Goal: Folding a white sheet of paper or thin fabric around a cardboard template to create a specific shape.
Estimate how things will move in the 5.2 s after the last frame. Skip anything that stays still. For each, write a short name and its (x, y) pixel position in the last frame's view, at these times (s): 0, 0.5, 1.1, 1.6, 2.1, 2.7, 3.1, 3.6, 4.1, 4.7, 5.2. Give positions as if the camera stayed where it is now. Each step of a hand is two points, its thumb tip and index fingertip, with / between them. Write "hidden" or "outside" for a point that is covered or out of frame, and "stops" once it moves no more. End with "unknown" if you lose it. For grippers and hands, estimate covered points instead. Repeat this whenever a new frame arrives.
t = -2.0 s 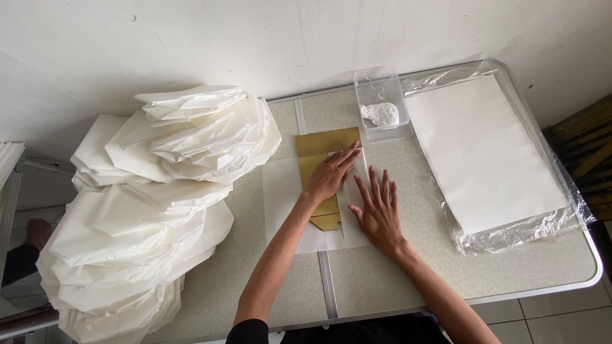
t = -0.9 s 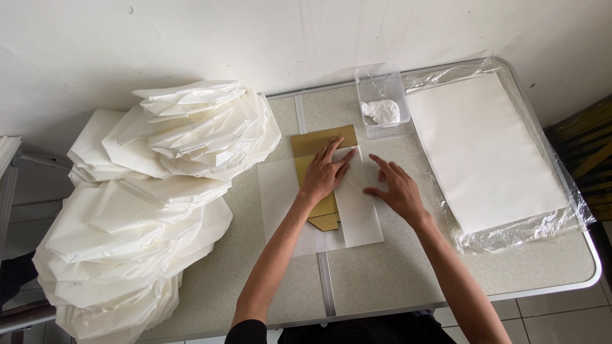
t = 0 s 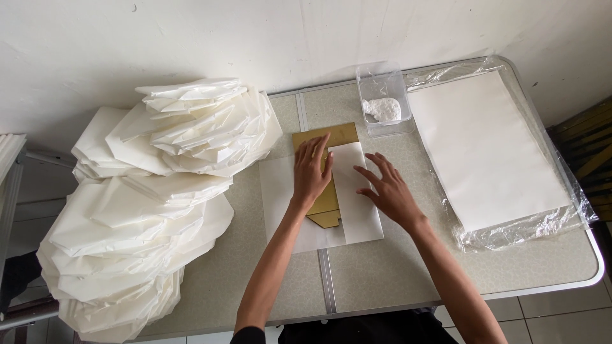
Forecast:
left hand: (331, 154)/(330, 132) (339, 201)/(327, 170) (348, 207)/(333, 172) (347, 206)/(333, 169) (334, 191)/(326, 166) (311, 185)/(296, 168) (319, 184)/(296, 165) (330, 188)/(308, 163) (342, 202)/(335, 182) stops
right hand: (355, 191)/(353, 168) (348, 193)/(342, 171) (370, 138)/(370, 125) (371, 128)/(384, 112) (338, 187)/(335, 153) (340, 184)/(335, 159) (340, 183)/(337, 156) (332, 166)/(330, 151) (337, 163)/(331, 152) (342, 161)/(327, 152) (341, 157)/(322, 135)

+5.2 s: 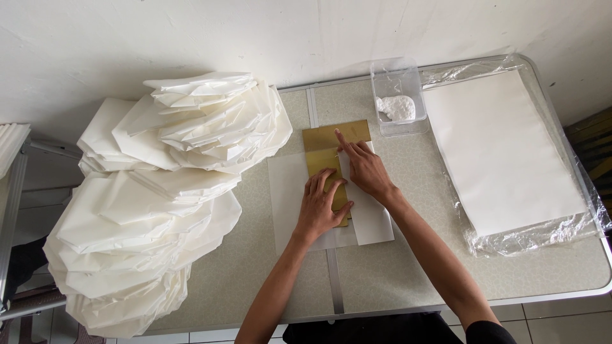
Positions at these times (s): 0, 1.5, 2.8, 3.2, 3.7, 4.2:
left hand: (352, 202)/(345, 183) (352, 202)/(346, 181) (353, 205)/(332, 163) stops
right hand: (354, 157)/(335, 134) (381, 138)/(374, 129) (355, 173)/(345, 171) (361, 172)/(340, 162) (372, 179)/(351, 174) (369, 180)/(346, 176)

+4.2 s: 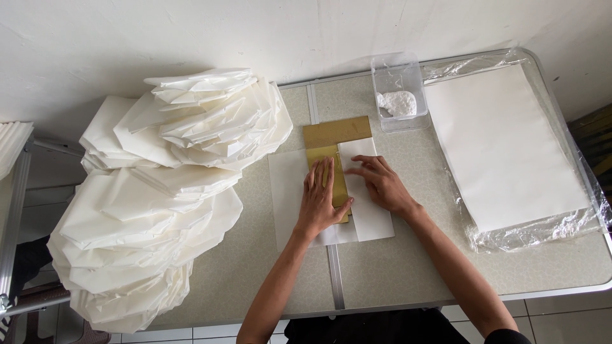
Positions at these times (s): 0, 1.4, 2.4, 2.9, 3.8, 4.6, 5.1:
right hand: (368, 176)/(346, 172) (365, 183)/(348, 186) (397, 126)/(389, 116) (387, 121)/(394, 108) (358, 180)/(346, 175) (360, 175)/(343, 178) (362, 172)/(340, 177)

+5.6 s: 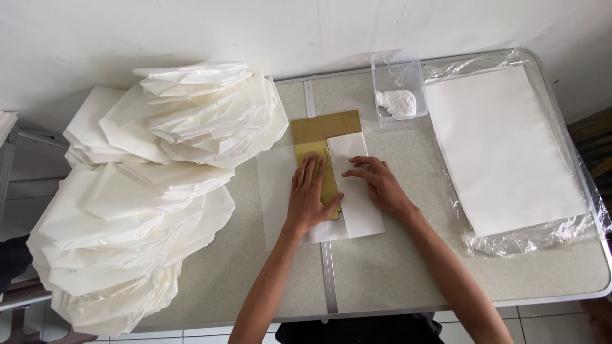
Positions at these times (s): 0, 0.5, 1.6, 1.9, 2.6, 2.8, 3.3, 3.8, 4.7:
left hand: (343, 197)/(325, 159) (347, 201)/(327, 155) (348, 197)/(329, 162) (349, 199)/(330, 163) (351, 204)/(329, 162) (351, 205)/(329, 162) (338, 195)/(329, 162) (328, 183)/(330, 161) (328, 183)/(330, 160)
right hand: (368, 175)/(345, 178) (365, 173)/(343, 184) (388, 132)/(384, 118) (361, 175)/(351, 163) (351, 190)/(342, 187) (352, 189)/(339, 181) (357, 193)/(340, 179) (348, 195)/(344, 193) (357, 177)/(349, 168)

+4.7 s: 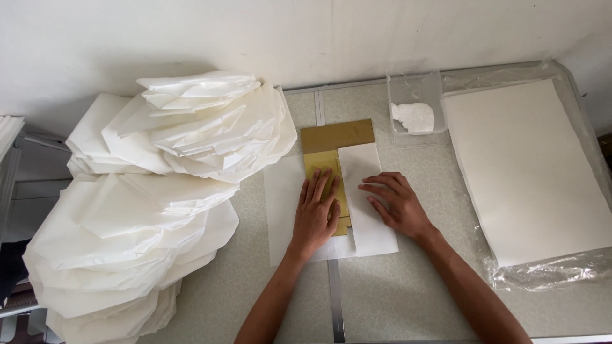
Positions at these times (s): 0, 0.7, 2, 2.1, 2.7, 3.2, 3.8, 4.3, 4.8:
right hand: (369, 197)/(360, 187) (412, 133)/(422, 131) (364, 225)/(353, 220) (364, 220)/(353, 214) (363, 231)/(353, 224) (365, 246)/(358, 241) (415, 140)/(423, 132) (393, 159)/(391, 151) (364, 228)/(356, 224)

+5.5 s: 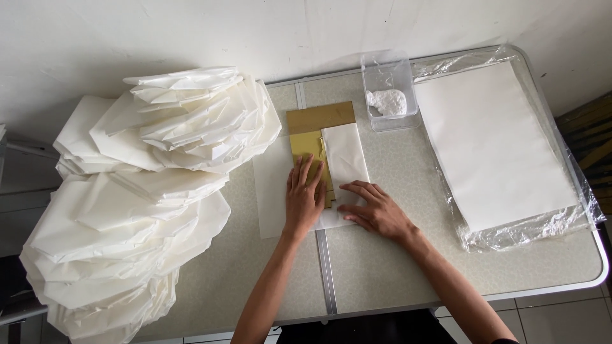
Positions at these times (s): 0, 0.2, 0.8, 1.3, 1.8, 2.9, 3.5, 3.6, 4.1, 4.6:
white paper sheet: (316, 180) (316, 180) (316, 180) (316, 180) (323, 184) (340, 180) stops
left hand: (325, 182)/(324, 163) (325, 183)/(324, 163) (324, 183)/(324, 164) (314, 181)/(315, 160) (292, 182)/(276, 173) (329, 192)/(307, 139) (342, 176)/(330, 145) (343, 180)/(332, 149) (342, 183)/(332, 150) (342, 186)/(332, 152)
right hand: (344, 216)/(340, 209) (345, 235)/(345, 227) (342, 230)/(345, 225) (357, 172)/(344, 156) stops

